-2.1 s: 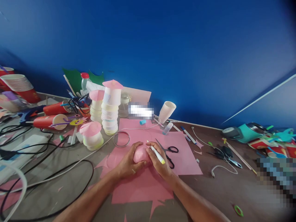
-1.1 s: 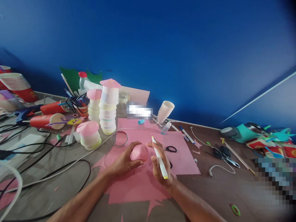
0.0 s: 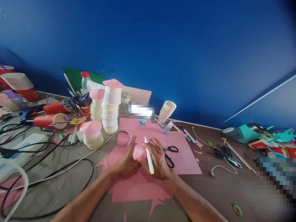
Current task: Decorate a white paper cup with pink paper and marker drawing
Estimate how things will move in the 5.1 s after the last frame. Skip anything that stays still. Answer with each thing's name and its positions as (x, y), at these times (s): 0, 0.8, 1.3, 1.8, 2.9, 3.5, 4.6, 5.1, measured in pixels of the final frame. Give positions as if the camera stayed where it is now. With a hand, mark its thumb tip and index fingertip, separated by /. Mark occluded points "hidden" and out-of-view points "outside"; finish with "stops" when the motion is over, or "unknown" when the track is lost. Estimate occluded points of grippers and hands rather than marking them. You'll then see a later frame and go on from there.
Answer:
white marker with yellow end: (149, 156) (150, 155) (151, 155) (170, 154) (163, 169) (162, 169) (164, 164) (163, 166)
left hand: (143, 163)/(135, 137) (143, 159)/(144, 141) stops
right hand: (141, 157)/(141, 143) (140, 158)/(141, 145) (141, 158)/(144, 145) (162, 155)/(159, 142) (154, 161)/(150, 161) (153, 160)/(149, 161) (155, 156)/(151, 159) (155, 158)/(151, 162)

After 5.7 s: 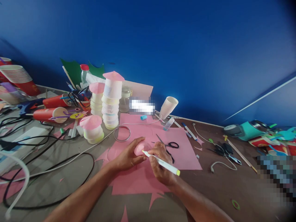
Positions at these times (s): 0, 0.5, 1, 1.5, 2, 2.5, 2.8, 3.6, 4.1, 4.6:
white marker with yellow end: (161, 163) (161, 165) (165, 164) (166, 165) (163, 168) (161, 169) (163, 172) (161, 173) (167, 169) (162, 174)
right hand: (152, 155)/(148, 156) (152, 156)/(149, 159) (156, 156)/(152, 160) (157, 156)/(153, 161) (153, 159)/(150, 162) (152, 160)/(148, 162) (152, 163)/(150, 163) (153, 163)/(150, 164) (157, 159)/(155, 161) (154, 163)/(152, 166)

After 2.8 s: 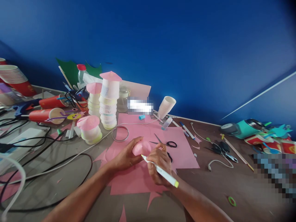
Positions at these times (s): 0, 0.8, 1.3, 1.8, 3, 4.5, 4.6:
white marker with yellow end: (160, 171) (158, 172) (164, 168) (160, 174) (168, 143) hidden hidden
right hand: (150, 163)/(148, 163) (150, 162)/(148, 164) (155, 158)/(153, 160) (152, 162)/(150, 166) (162, 137)/(159, 131) unknown

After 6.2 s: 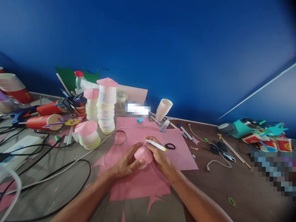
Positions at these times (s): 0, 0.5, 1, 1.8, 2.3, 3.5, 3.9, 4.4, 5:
white marker with yellow end: hidden (163, 147) (152, 158) (153, 157) (153, 158) (159, 148) (157, 148) stops
left hand: (143, 159)/(143, 144) (144, 160)/(142, 143) (145, 161)/(145, 145) (144, 160)/(143, 148) (141, 156)/(144, 147) (140, 155)/(141, 142) (141, 156)/(141, 142) (138, 149)/(140, 143) (138, 149)/(133, 157)

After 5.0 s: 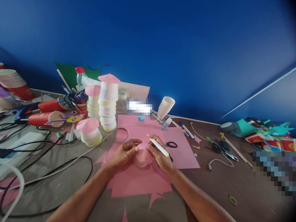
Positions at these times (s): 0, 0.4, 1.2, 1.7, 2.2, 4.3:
pink paper cone: (143, 153) (143, 154) (143, 154) (143, 154) (143, 154) (148, 146)

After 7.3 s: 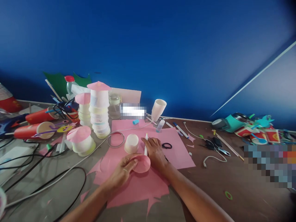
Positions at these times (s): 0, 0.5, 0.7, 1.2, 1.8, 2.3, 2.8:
pink paper cone: (141, 163) (139, 160) (138, 161) (137, 163) (138, 160) stops
white marker with yellow end: (146, 145) (139, 143) stops
glue stick with blue base: (160, 126) (160, 126) (160, 126) (160, 126) (161, 137) (153, 157) (150, 162)
left hand: (140, 159)/(143, 158) (137, 157)/(140, 155) (137, 155)/(140, 155) (136, 153)/(140, 156) (133, 150)/(140, 152) (131, 147)/(143, 153) (131, 147)/(140, 151)
right hand: (146, 147)/(141, 139) (152, 142)/(148, 135) (153, 139)/(149, 134) (162, 130)/(163, 128) (163, 136)/(158, 131) (156, 158)/(154, 150) (150, 169)/(141, 157)

